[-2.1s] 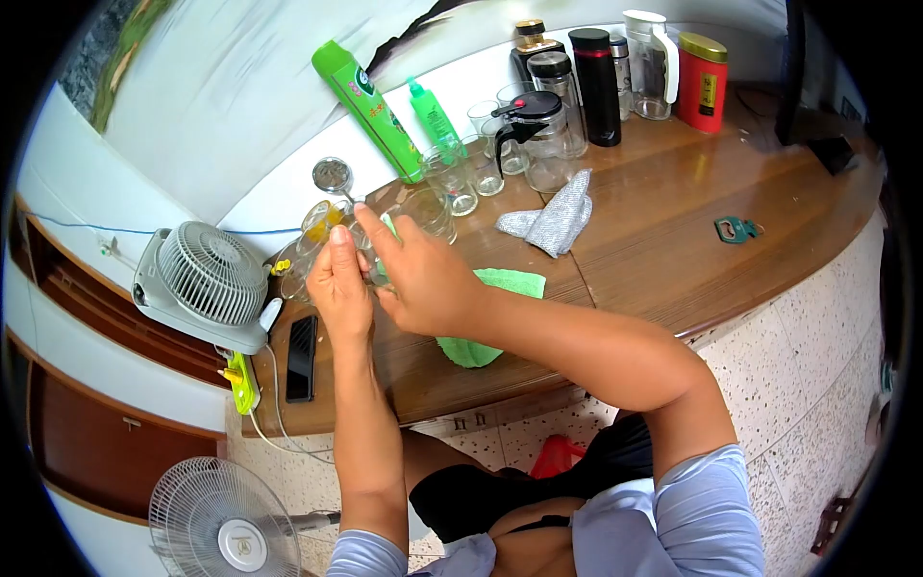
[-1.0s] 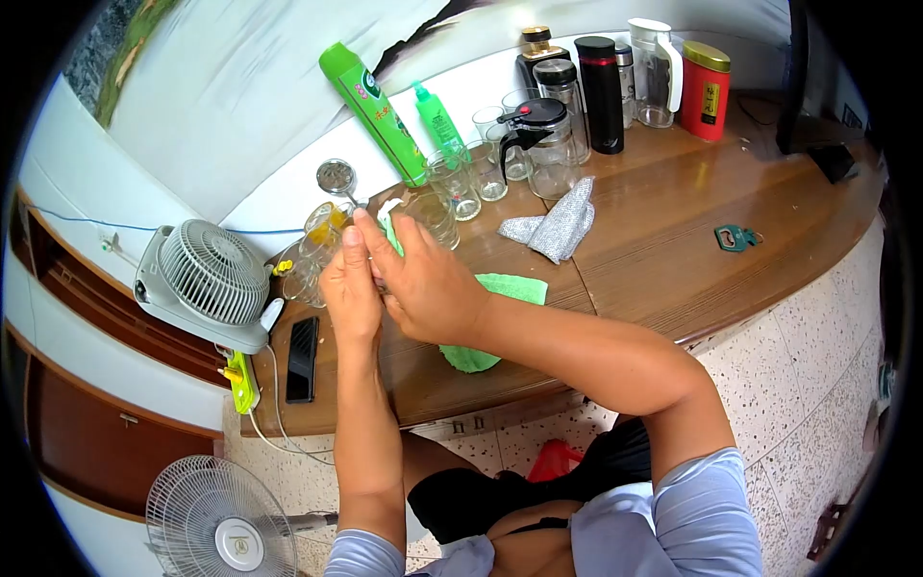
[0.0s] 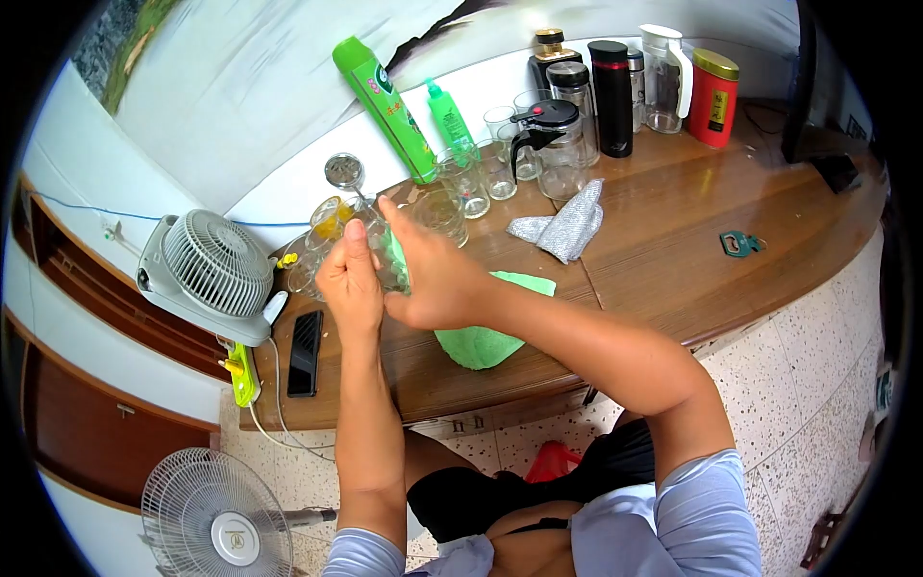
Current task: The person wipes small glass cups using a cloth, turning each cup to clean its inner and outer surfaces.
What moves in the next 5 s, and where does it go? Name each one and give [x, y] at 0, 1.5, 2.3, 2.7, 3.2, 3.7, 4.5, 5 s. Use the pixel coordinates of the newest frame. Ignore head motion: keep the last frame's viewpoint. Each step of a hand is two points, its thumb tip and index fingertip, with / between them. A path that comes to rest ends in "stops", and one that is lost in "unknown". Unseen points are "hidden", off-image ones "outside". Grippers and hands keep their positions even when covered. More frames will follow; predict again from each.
small clear glass cup: [384, 257] [394, 261] [392, 260] [398, 263] [388, 253] [404, 261] [405, 274] [393, 267]
green cleaning cloth: [480, 329] [438, 312] [448, 316] [434, 309] [459, 331] [442, 307] [447, 311] [444, 323]
left hand: [352, 224]/[373, 264] [345, 246]/[378, 264] [367, 245]/[381, 280] [359, 245]/[379, 272] [351, 242]/[386, 262] [367, 242]/[390, 276] [360, 250]/[390, 275] [348, 232]/[382, 265]
right hand: [389, 292]/[390, 198] [401, 208]/[384, 246] [400, 200]/[375, 211] [405, 205]/[370, 235] [381, 234]/[382, 208] [409, 200]/[376, 225] [407, 197]/[376, 241] [395, 217]/[391, 216]

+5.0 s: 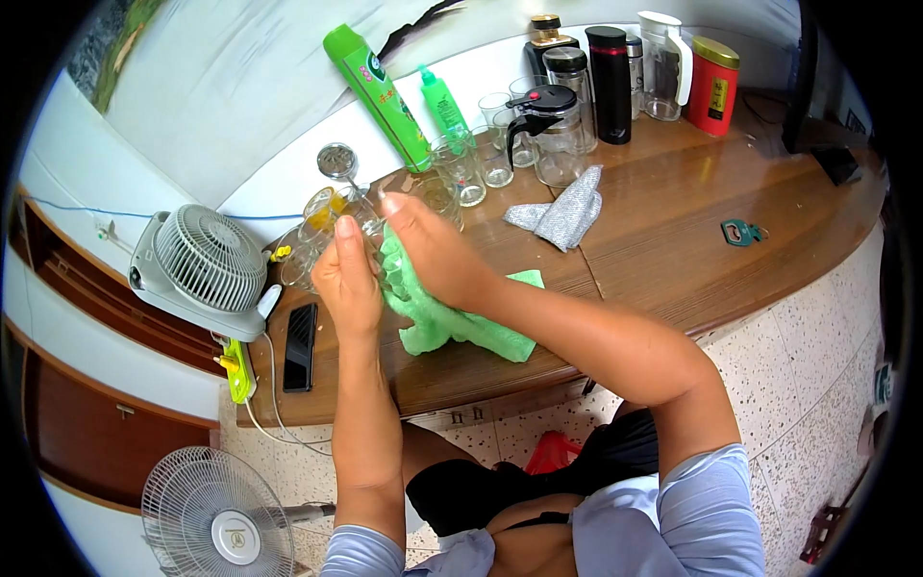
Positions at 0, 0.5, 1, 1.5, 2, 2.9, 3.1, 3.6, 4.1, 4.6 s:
small clear glass cup: [387, 257] [384, 251] [361, 270] [379, 260] [369, 251] [367, 249] [363, 249] [378, 249] [369, 249] [407, 233]
green cleaning cloth: [440, 314] [456, 322] [461, 331] [454, 321] [452, 319] [450, 325] [452, 331] [452, 320] [418, 319] [471, 264]
left hand: [339, 222]/[374, 256] [350, 227]/[385, 257] [322, 215]/[344, 239] [350, 211]/[388, 197] [326, 215]/[398, 224] [326, 217]/[395, 228] [326, 216]/[389, 227] [336, 219]/[403, 231] [314, 228]/[404, 218] [364, 218]/[412, 207]
right hand: [387, 205]/[383, 205] [383, 208]/[374, 213] [362, 256]/[380, 248] [373, 212]/[401, 228] [367, 238]/[395, 236] [362, 248]/[400, 241] [362, 262]/[395, 246] [364, 231]/[400, 233] [366, 246]/[381, 235] [421, 139]/[413, 188]

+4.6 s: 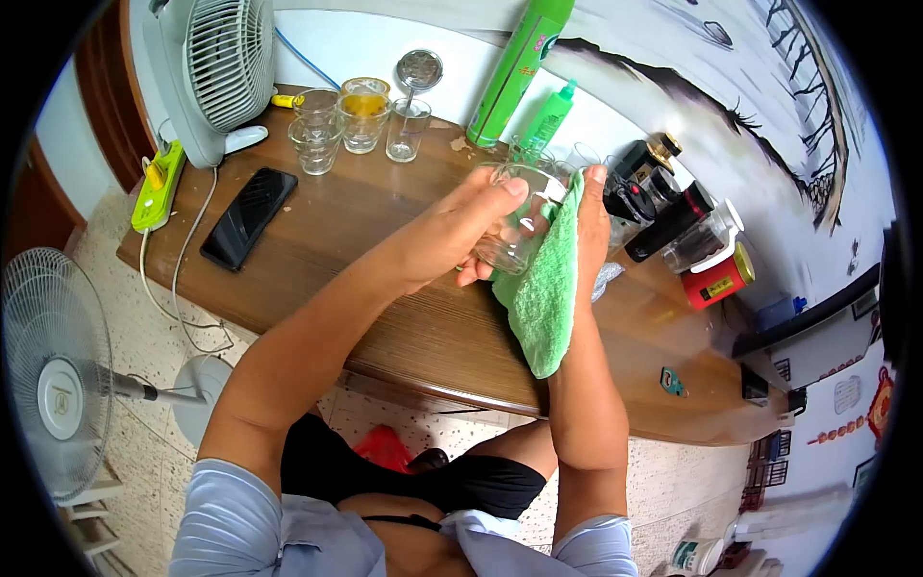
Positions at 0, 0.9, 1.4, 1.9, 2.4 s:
small clear glass cup: [519, 216] [498, 215] [470, 178] [501, 213] [459, 170]
green cleaning cloth: [545, 286] [502, 275] [455, 227] [498, 282] [462, 217]
left hand: [517, 176]/[524, 194] [483, 165]/[525, 174] [430, 136]/[466, 134] [476, 176]/[505, 162] [435, 130]/[465, 130]
right hand: [603, 166]/[550, 186] [577, 181]/[532, 157] [437, 223]/[510, 166] [571, 184]/[529, 153] [397, 253]/[488, 167]

